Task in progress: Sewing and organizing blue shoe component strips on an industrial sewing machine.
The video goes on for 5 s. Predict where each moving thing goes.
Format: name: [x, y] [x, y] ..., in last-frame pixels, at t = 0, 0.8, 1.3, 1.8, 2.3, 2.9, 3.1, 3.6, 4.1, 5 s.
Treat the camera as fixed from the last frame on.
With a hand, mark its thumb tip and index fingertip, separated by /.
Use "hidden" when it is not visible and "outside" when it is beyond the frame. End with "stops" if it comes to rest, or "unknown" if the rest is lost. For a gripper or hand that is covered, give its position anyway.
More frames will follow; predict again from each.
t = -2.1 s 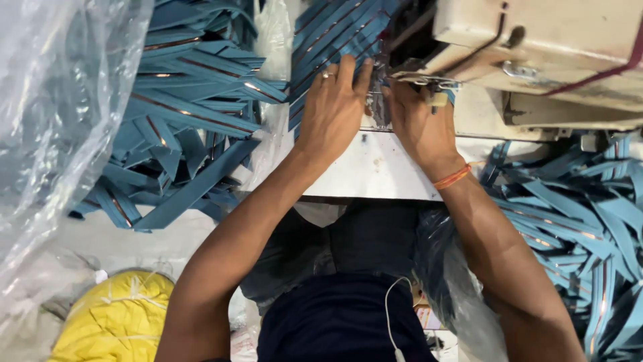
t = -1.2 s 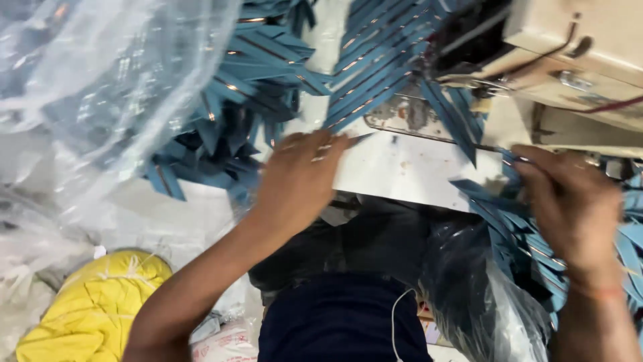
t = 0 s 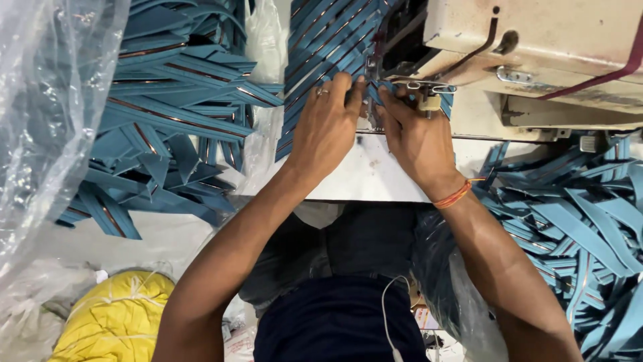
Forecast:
chain of sewn blue strips: [337, 30] [354, 26] [336, 54] [336, 54] [336, 54] [337, 28] [339, 24] [346, 20] [340, 49] [340, 49]
blue strip with copper stripe: [293, 139] [301, 124] [313, 136] [313, 136] hidden hidden hidden hidden hidden hidden
blue strip with copper stripe: [387, 101] [403, 117] [414, 140] [414, 140] hidden hidden hidden hidden hidden hidden
blue strip with copper stripe: hidden hidden [204, 102] [300, 165] [298, 146] [292, 133] [292, 130] [297, 118] [319, 128] hidden
blue strip with copper stripe: hidden hidden [447, 219] [445, 133] [389, 109] [382, 94] [383, 91] [398, 85] [409, 120] hidden
blue strip with copper stripe: hidden hidden hidden hidden hidden hidden hidden hidden [224, 115] [290, 138]
blue strip with copper stripe: hidden hidden hidden hidden hidden hidden hidden hidden [462, 194] [397, 114]
left hand: [350, 105]/[357, 78] [356, 101]/[362, 72] [164, 122]/[178, 111] [363, 128]/[371, 107] [350, 119]/[357, 90] [351, 100]/[357, 75] [351, 97]/[359, 69] [356, 91]/[366, 58] [214, 124]/[204, 124] [360, 100]/[362, 85]
right hand: [383, 113]/[382, 92] [413, 121]/[425, 102] [448, 219]/[457, 203] [427, 143]/[419, 117] [386, 125]/[388, 103] [383, 109]/[383, 87] [384, 106]/[384, 83] [398, 98]/[403, 85] [465, 213]/[480, 191] [389, 118]/[392, 103]

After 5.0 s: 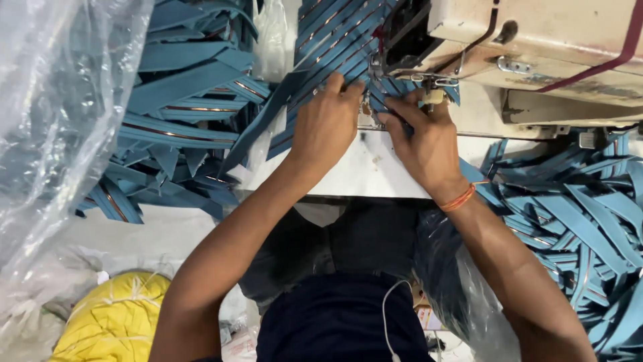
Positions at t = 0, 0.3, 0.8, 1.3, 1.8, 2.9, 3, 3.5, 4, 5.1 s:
chain of sewn blue strips: [342, 35] [342, 35] [339, 27] [339, 20] [339, 41] [339, 41] [339, 41] [337, 32] [340, 27] [336, 41]
blue strip with copper stripe: [291, 136] [294, 141] [296, 132] [294, 117] [321, 107] hidden hidden hidden hidden hidden
blue strip with copper stripe: [394, 113] [385, 110] [385, 95] [385, 83] [410, 109] hidden hidden hidden hidden hidden
blue strip with copper stripe: hidden hidden hidden [181, 136] [180, 137] [297, 145] [294, 144] [292, 133] [297, 129] [322, 93]
blue strip with copper stripe: hidden hidden hidden hidden [438, 162] [382, 102] [380, 99] [374, 87] [381, 82] [414, 123]
left hand: [358, 99]/[360, 86] [360, 109]/[355, 82] [356, 95]/[356, 71] [352, 82]/[355, 49] [280, 114]/[261, 86] [341, 121]/[356, 85] [341, 117]/[356, 83] [338, 105]/[352, 70] [345, 95]/[354, 59] [364, 118]/[357, 107]
right hand: [386, 116]/[388, 100] [381, 122]/[384, 104] [385, 109]/[386, 92] [383, 93]/[385, 79] [431, 179]/[453, 151] [383, 113]/[382, 93] [381, 112]/[379, 95] [377, 102]/[378, 82] [381, 94]/[386, 84] [451, 160]/[458, 154]

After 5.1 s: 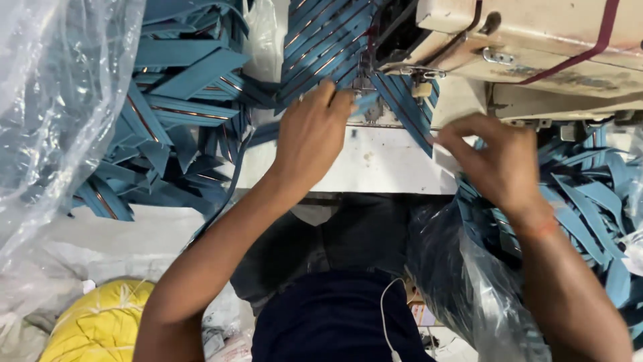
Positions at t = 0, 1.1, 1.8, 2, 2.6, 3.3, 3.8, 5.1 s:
chain of sewn blue strips: [327, 40] [327, 40] [327, 40] [327, 40] [327, 40] [320, 17] [296, 38] [296, 38]
blue strip with copper stripe: [281, 129] [303, 100] [279, 134] [282, 134] [282, 131] [282, 116] [298, 88] hidden
blue strip with copper stripe: hidden [397, 99] [376, 104] [372, 101] [365, 91] [372, 85] [380, 104] hidden
left hand: [353, 109]/[346, 99] [340, 103]/[336, 86] [345, 107]/[340, 85] [341, 107]/[341, 81] [334, 103]/[336, 75] [334, 89]/[337, 57] [259, 130]/[261, 103] [331, 108]/[337, 77]
right hand: [439, 147]/[445, 141] [389, 107]/[389, 97] [386, 116]/[371, 88] [371, 113]/[368, 91] [368, 101]/[364, 83] [366, 88]/[370, 74] [439, 110]/[452, 98] [372, 111]/[370, 89]

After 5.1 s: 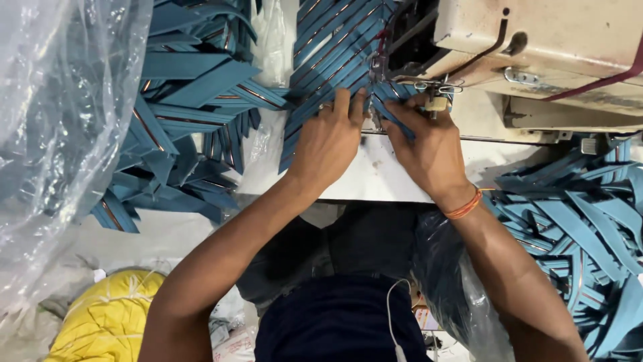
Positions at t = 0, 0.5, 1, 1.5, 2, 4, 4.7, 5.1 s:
chain of sewn blue strips: [342, 42] [339, 36] [341, 33] [318, 59] stops
blue strip with copper stripe: [294, 149] [295, 141] [297, 136] [280, 117] [305, 156] hidden hidden hidden
blue strip with copper stripe: [397, 121] [389, 109] [393, 107] [393, 155] [393, 155] hidden hidden hidden
blue strip with copper stripe: hidden hidden hidden hidden [561, 215] hidden hidden [353, 104]
left hand: [346, 122]/[355, 90] [352, 106]/[354, 79] [352, 99]/[356, 69] [314, 138]/[319, 100] [193, 158]/[179, 118] unknown
right hand: [389, 128]/[388, 106] [384, 119]/[385, 101] [385, 108]/[388, 90] [442, 161]/[453, 142] [570, 219]/[578, 204] [424, 135]/[422, 136] [410, 94]/[399, 63] [388, 116]/[383, 84]

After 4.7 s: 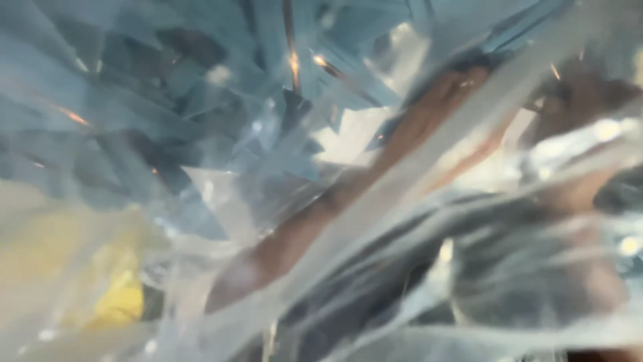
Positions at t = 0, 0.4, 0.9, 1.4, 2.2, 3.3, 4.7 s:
chain of sewn blue strips: [436, 36] [436, 36] [436, 36] [436, 36] [460, 25] [487, 19] [487, 19]
blue strip with copper stripe: hidden [388, 117] [400, 130] [402, 122] [397, 117] [465, 134] hidden
blue strip with copper stripe: hidden [542, 106] [561, 112] [569, 113] [566, 104] [575, 180] hidden
blue strip with copper stripe: hidden hidden hidden hidden hidden outside [512, 140]
blue strip with copper stripe: hidden hidden hidden hidden hidden [554, 244] [503, 111]
left hand: [465, 52]/[489, 15] [470, 87]/[495, 54] [465, 107]/[501, 68] [465, 106]/[499, 70] [476, 104]/[502, 60] [390, 84]/[397, 70] [463, 108]/[488, 76]
right hand: [562, 111]/[574, 71] [529, 128]/[544, 91] [522, 131]/[527, 109] [521, 134]/[528, 107] [518, 129]/[527, 99] [585, 264]/[594, 256] [522, 129]/[529, 108]

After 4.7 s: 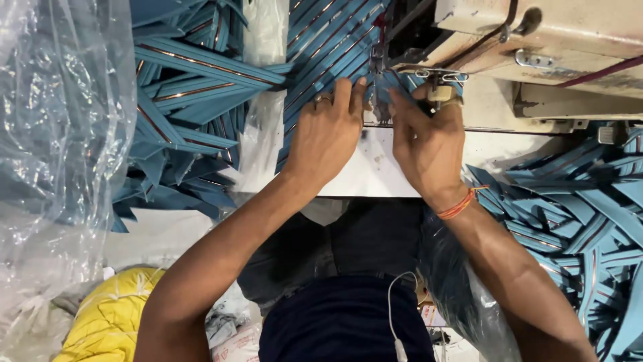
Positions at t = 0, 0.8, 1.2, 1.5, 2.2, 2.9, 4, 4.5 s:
blue strip with copper stripe: [291, 149] [288, 128] [281, 132] [274, 130] [295, 130] [295, 130] hidden hidden
blue strip with copper stripe: [394, 99] [388, 90] [388, 85] [387, 82] [414, 114] [414, 114] hidden hidden
blue strip with copper stripe: hidden hidden hidden hidden hidden [288, 90] [291, 154] [293, 144]
blue strip with copper stripe: hidden hidden hidden hidden hidden [464, 193] [390, 116] [379, 100]
left hand: [349, 110]/[356, 77] [352, 97]/[354, 68] [351, 97]/[356, 63] [348, 92]/[352, 59] [328, 92]/[317, 68] [264, 110]/[272, 78] [349, 119]/[353, 84] [350, 104]/[347, 74]
right hand: [401, 112]/[394, 94] [389, 106]/[384, 86] [393, 105]/[383, 85] [388, 96]/[387, 80] [417, 135]/[430, 112] [458, 186]/[462, 174] [388, 123]/[387, 102] [385, 114]/[380, 96]

